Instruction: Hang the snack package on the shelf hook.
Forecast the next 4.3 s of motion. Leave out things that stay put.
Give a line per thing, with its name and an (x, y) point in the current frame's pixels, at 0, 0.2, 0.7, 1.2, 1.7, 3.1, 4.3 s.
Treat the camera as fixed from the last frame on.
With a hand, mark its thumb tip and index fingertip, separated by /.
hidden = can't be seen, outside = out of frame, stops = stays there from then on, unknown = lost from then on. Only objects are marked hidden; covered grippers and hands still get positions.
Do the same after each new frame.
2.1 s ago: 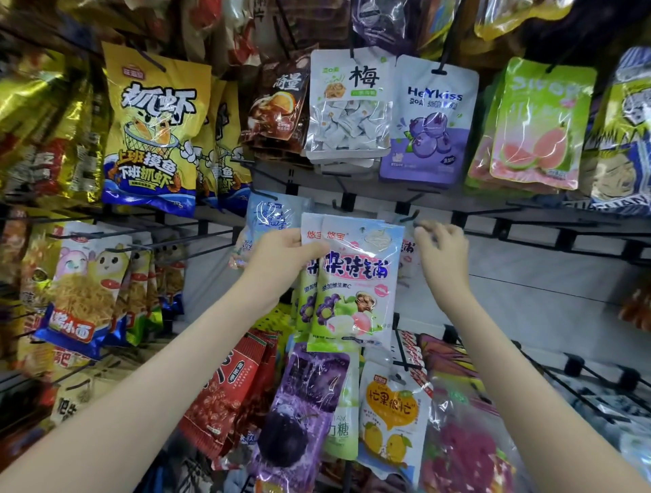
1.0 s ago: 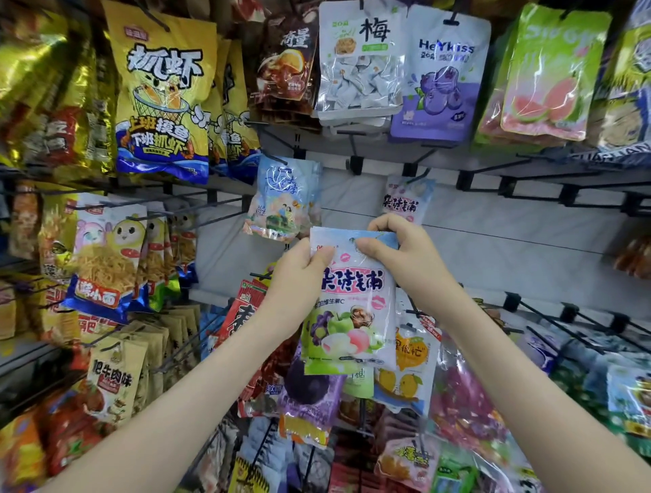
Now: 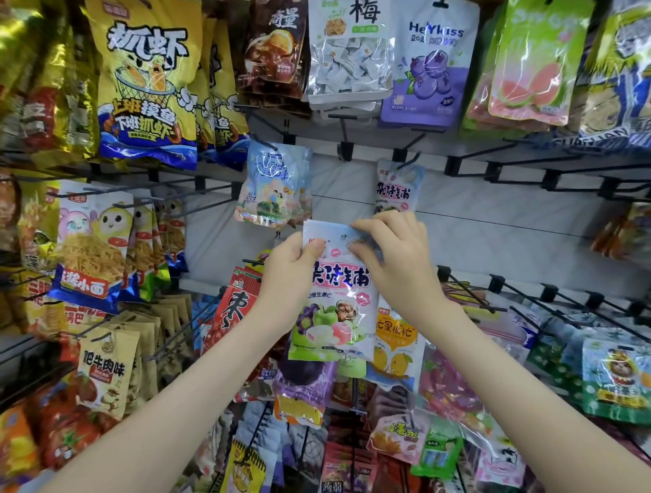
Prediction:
pastel fruit candy packet: (337, 292) (333, 296) (340, 294) (374, 268) (397, 237) (415, 199) hidden
bunch of pastel fruit candy packets: hidden hidden hidden hidden (354, 239) (348, 194) (390, 206)
left hand: (322, 235)/(332, 241) (324, 238)/(319, 252) (337, 231)/(326, 250) (374, 210)/(367, 225) (357, 190)/(362, 196) (327, 155)/(315, 180) (378, 165)/(365, 189)
right hand: (357, 238)/(358, 226) (355, 240)/(361, 237) (368, 244)/(372, 232) (390, 220)/(406, 223) (413, 184)/(412, 193) (432, 144)/(440, 145) (402, 168)/(400, 170)

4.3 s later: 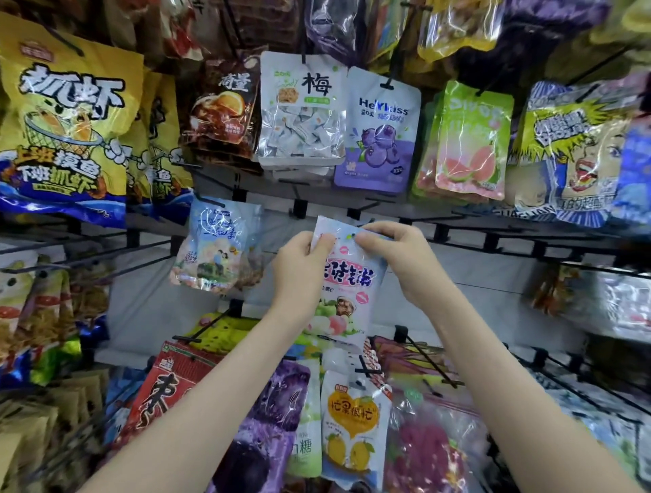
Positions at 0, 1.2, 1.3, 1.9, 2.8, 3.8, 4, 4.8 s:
bunch of pastel fruit candy packets: (344, 285) (359, 271) (359, 270) (354, 270) (357, 264) (345, 263) stops
left hand: (331, 233)/(317, 259) (364, 217)/(358, 231) (366, 213)/(356, 229) (360, 215)/(350, 226) (339, 256)/(347, 217) (276, 470)/(280, 437) outside outside
right hand: (356, 237)/(354, 239) (378, 221)/(375, 221) (377, 222)/(375, 223) (373, 229)/(373, 232) (369, 231)/(389, 222) (287, 459)/(278, 430) outside outside

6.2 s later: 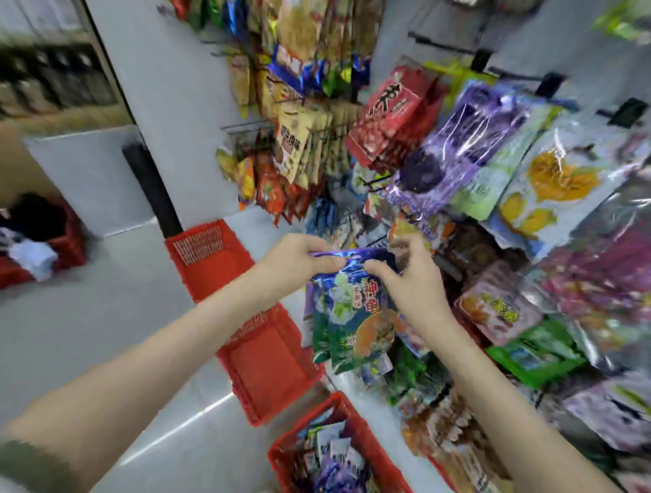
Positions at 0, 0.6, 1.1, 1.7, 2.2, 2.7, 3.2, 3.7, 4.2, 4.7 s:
blue-green snack packet: (353, 310) (317, 76) outside outside outside outside outside outside outside hidden
blue-green snack packet: hidden (351, 66) (421, 44) outside outside outside outside outside outside outside
purple snack packet: (308, 315) (273, 76) hidden hidden hidden hidden hidden hidden outside outside
left hand: (345, 259)/(330, 274) (333, 57)/(328, 69) outside outside outside outside outside outside outside outside
right hand: (365, 258)/(387, 241) (369, 69)/(382, 41) outside unknown

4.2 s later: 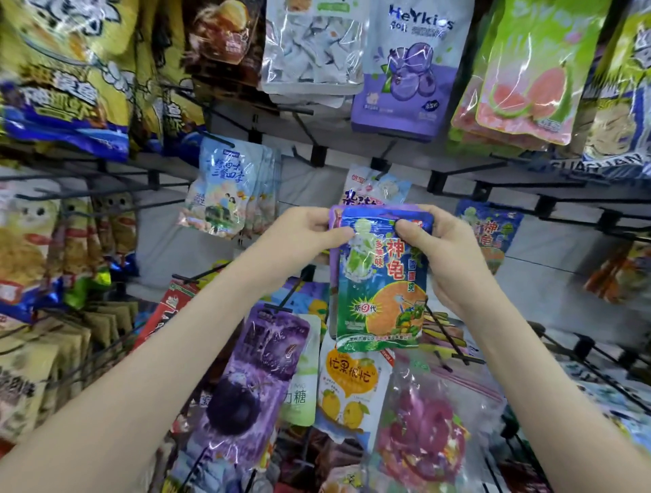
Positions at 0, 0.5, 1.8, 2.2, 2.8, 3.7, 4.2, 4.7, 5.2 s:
blue-green snack packet: (381, 280) (477, 253) (516, 268) (507, 245) hidden hidden hidden hidden hidden
purple snack packet: (334, 269) (363, 241) (438, 266) (444, 270) (514, 266) (482, 233) stops
left hand: (354, 232)/(363, 232) (356, 183)/(359, 202) (447, 214)/(445, 234) (450, 218)/(450, 239) (516, 203)/(503, 232) (378, 441)/(368, 396) outside outside outside
right hand: (394, 222)/(395, 215) (518, 205)/(524, 214) (535, 214)/(535, 220) (546, 211)/(544, 218) (556, 210)/(557, 216) (425, 417)/(413, 386) outside outside outside

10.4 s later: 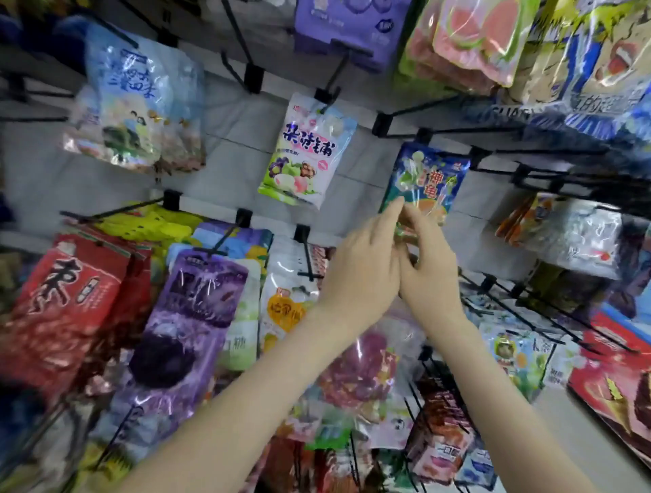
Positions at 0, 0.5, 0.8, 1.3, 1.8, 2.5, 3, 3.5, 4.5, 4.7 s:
bunch of purple snack packets: hidden hidden outside outside outside outside outside outside (178, 298) (224, 290)
left hand: (392, 242)/(400, 194) outside outside outside outside outside outside outside (153, 241)/(169, 255) (213, 231)/(207, 254)
right hand: (399, 239)/(399, 205) outside outside outside outside outside outside outside/(284, 442) (217, 230)/(219, 226) (260, 229)/(253, 230)

